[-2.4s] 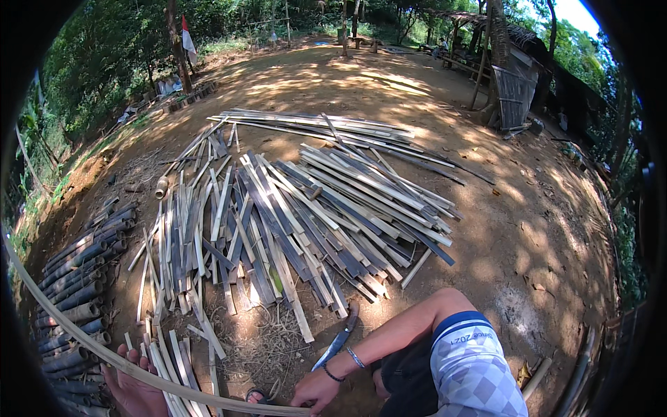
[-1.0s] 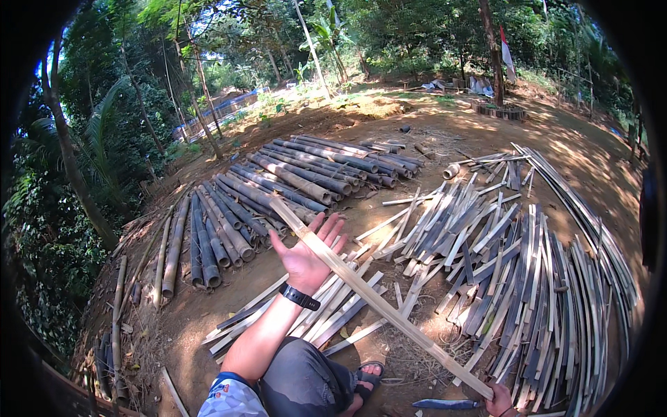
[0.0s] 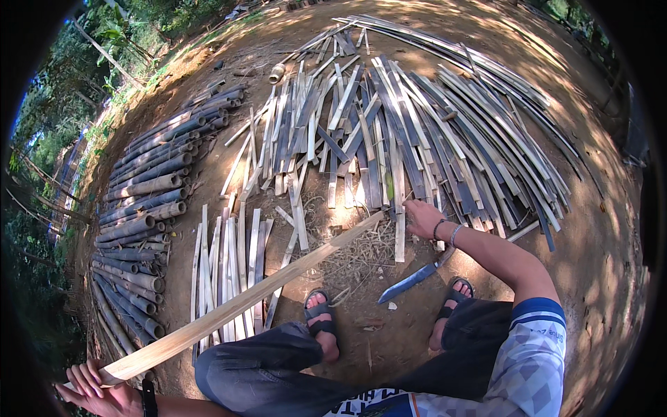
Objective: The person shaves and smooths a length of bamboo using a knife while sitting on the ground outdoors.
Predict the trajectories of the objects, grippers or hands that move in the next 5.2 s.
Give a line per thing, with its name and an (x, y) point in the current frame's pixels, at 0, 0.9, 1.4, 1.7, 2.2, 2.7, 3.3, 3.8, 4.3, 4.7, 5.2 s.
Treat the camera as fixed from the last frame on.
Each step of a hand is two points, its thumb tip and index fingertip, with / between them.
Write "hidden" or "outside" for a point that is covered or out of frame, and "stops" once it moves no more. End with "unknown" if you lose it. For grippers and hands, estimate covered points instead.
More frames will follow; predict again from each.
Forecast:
long pale bamboo slat: (255, 294) (217, 298) (196, 310) (188, 315) (176, 319) (179, 274) (197, 276) (199, 275) (204, 273) (205, 273) (209, 270)
machete knife with wooden handle: (420, 275) (418, 277) (416, 279) (419, 284) (359, 270) (248, 254) (248, 274) (246, 275) (252, 268) (259, 265) (274, 255)
right hand: (410, 225)/(406, 205) (443, 264)/(443, 260) (440, 261)/(441, 259) (449, 279)/(443, 266) (410, 281)/(421, 260) (271, 310)/(282, 295) (277, 312)/(283, 316) (277, 310)/(282, 314) (283, 301)/(290, 307) (289, 293)/(298, 303) (300, 283)/(306, 296)

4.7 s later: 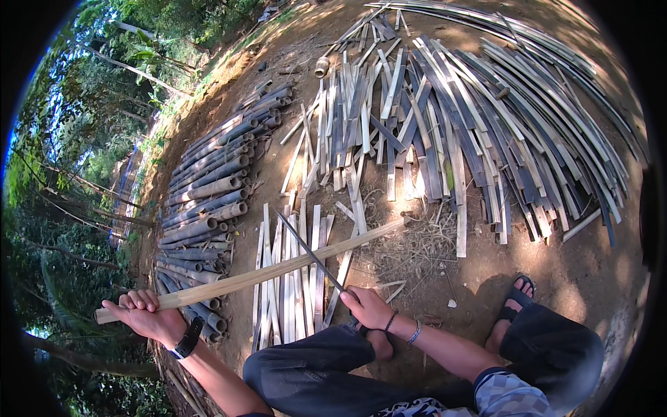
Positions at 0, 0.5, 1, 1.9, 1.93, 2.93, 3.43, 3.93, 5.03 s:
machete knife with wooden handle: (318, 263) (334, 252) (359, 247) (342, 252) (353, 250) (401, 233) (394, 237) (359, 241) (330, 248)
left hand: (104, 304)/(130, 307) (103, 305)/(130, 310) (104, 303)/(130, 306) (114, 325)/(134, 304) (115, 324)/(134, 303) (113, 311)/(135, 302) (111, 317)/(134, 303) stops
right hand: (345, 292)/(355, 301) (358, 282)/(364, 294) (377, 269)/(380, 282) (365, 282)/(371, 289) (371, 278)/(376, 285) (397, 258)/(397, 271) (393, 259)/(395, 274) (373, 267)/(379, 277) (346, 287)/(353, 297)

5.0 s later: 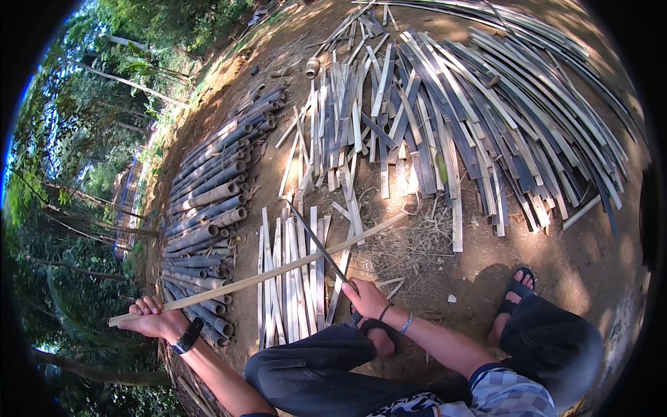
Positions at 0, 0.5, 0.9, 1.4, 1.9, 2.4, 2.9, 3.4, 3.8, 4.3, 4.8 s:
machete knife with wooden handle: (323, 251) (326, 247) (336, 243) (355, 243) (357, 243) (359, 239) (363, 237) (366, 237) (370, 236) (376, 235) (379, 235)
right hand: (340, 289)/(349, 297) (342, 284)/(351, 293) (349, 279)/(356, 288) (360, 273)/(366, 284) (368, 273)/(373, 280) (370, 271)/(377, 279) (372, 266)/(378, 277) (375, 270)/(380, 277) (381, 263)/(386, 275) stops

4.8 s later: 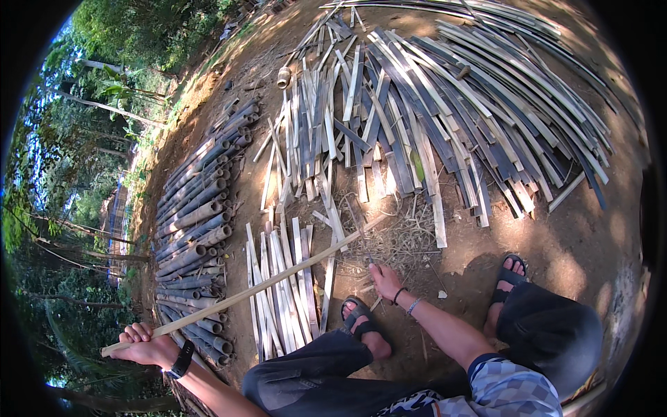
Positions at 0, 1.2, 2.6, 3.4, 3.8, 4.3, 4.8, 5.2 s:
long pale bamboo slat: (250, 292) (243, 300) (243, 299) (242, 303) (232, 308) (202, 331) (187, 342) (167, 338)
machete knife with wooden handle: (363, 238) (333, 256) (366, 237) (316, 247) (273, 279) (266, 291) (232, 310) (199, 318)
left hand: (111, 358)/(129, 340) (106, 378)/(130, 362) (106, 375)/(132, 362) (105, 381)/(134, 369) (107, 384)/(137, 372) (115, 391)/(141, 372) (122, 368)/(122, 343) (106, 374)/(120, 362)
right hand: (370, 269)/(375, 280) (344, 274)/(354, 292) (374, 265)/(381, 280) (345, 267)/(356, 286) (313, 310)/(329, 321) (297, 337)/(317, 323) (270, 362)/(284, 342) (232, 365)/(245, 334)

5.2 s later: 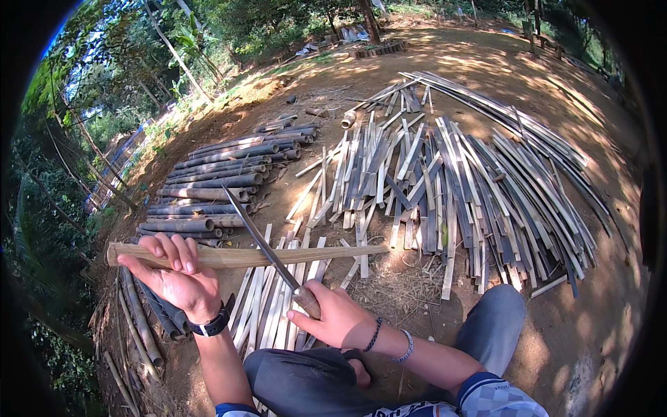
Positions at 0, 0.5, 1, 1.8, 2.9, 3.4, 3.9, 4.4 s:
long pale bamboo slat: (255, 256) (294, 252) (298, 278) (308, 265) (299, 273) (296, 277) (293, 290) (300, 290)
machete knife with wooden handle: (274, 260) (315, 259) (312, 291) (318, 287) (341, 268) (354, 273) (321, 294) (355, 280)
left hand: (120, 259)/(160, 255) (210, 280)/(252, 272) (236, 324)/(259, 332) (234, 321)/(257, 334) (228, 320)/(251, 335) (195, 317)/(229, 335) (166, 337)/(200, 354) (171, 356)/(207, 362)
right hand: (292, 314)/(308, 293) (344, 306)/(352, 295) (354, 323)/(361, 320) (360, 308)/(370, 314) (367, 290)/(378, 299) (364, 299)/(376, 308) (355, 314)/(368, 320) (361, 296)/(372, 307)

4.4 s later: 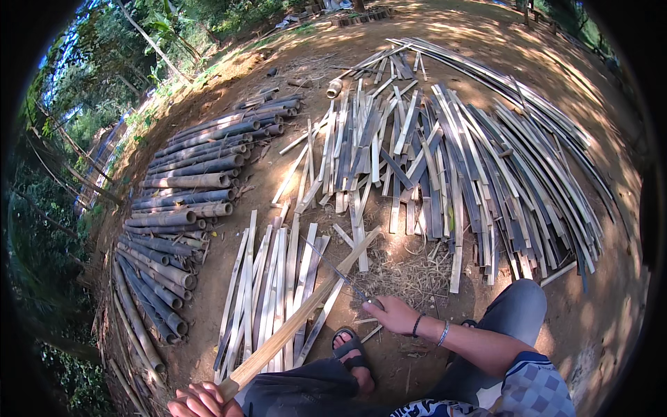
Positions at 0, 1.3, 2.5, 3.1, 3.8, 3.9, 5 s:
long pale bamboo slat: (290, 328) (292, 327) (294, 321) (276, 340) (274, 344) (273, 343) (290, 320)
machete knife with wooden handle: (354, 289) (322, 300) (334, 283) (279, 349) (295, 331) (297, 325) (327, 290)
left hand: outside outside outside outside outside outside (144, 407)/(183, 416)
right hand: (363, 309)/(376, 317) (358, 333)/(369, 338) (366, 307)/(377, 319) (341, 379)/(351, 368) (350, 372)/(362, 363) (351, 364)/(362, 357) (354, 324)/(366, 327)

